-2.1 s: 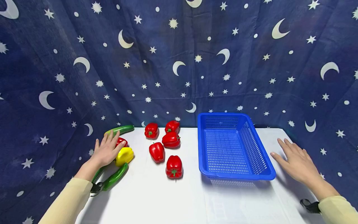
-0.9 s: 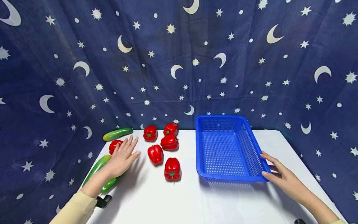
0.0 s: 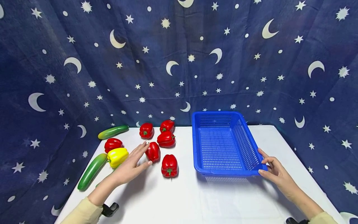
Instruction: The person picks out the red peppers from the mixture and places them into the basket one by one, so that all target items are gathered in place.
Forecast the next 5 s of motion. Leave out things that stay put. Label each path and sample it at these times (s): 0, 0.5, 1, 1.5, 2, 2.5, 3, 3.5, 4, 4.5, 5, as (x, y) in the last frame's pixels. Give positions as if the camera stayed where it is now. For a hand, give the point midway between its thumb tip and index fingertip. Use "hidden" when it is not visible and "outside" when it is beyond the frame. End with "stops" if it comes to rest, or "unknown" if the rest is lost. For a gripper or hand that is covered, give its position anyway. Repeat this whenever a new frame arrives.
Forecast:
red bell pepper: (169, 166) (169, 166) (169, 166) (169, 166) (170, 166) (170, 167) (170, 167) (171, 167) (171, 167) (174, 146) (190, 132)
left hand: (151, 154) (162, 161) (168, 164) (170, 165) (170, 166) (172, 167) (172, 167) (172, 167) (172, 166) (176, 144) (191, 130)

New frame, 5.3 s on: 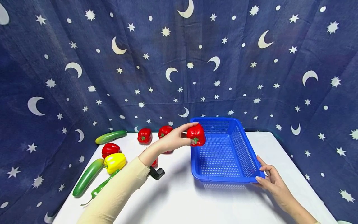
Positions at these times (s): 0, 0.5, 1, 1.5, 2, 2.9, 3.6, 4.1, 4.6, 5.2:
red bell pepper: (196, 135) (206, 128) (220, 119) (226, 128) (226, 134) stops
left hand: (197, 133) (208, 125) (222, 117) (227, 125) (229, 131) (228, 135) (228, 135) (229, 135) (230, 136) (231, 129)

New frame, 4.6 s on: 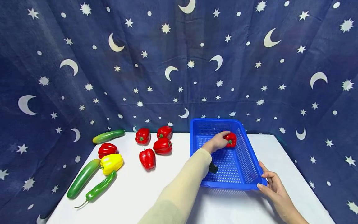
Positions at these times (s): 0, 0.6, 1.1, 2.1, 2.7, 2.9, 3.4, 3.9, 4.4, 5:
left hand: (231, 139) (233, 132) (224, 123) (156, 137) (149, 152) (148, 154) (149, 158) (149, 162) stops

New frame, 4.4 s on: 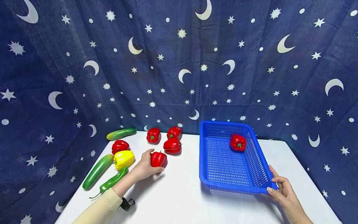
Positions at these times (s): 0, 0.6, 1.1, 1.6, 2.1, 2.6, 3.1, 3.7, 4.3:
left hand: (159, 160) (157, 159) (161, 156) (161, 157) (161, 157) (161, 158) (159, 158) (159, 158) (163, 154)

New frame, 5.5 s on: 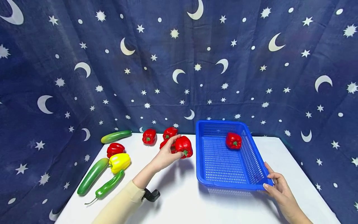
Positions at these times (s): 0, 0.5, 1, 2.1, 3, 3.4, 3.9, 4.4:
red bell pepper: (183, 147) (192, 145) (203, 142) (216, 134) (224, 130) (224, 132) (223, 136) (221, 138)
left hand: (184, 145) (192, 143) (203, 138) (218, 131) (226, 127) (226, 129) (224, 133) (222, 136)

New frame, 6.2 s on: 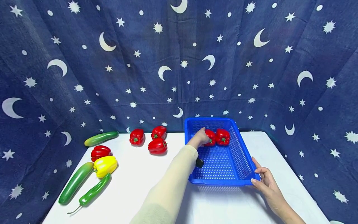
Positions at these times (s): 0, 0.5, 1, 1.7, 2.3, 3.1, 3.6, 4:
left hand: (208, 134) (208, 128) (209, 122) (191, 121) (178, 125) (163, 130) (158, 138) (158, 142)

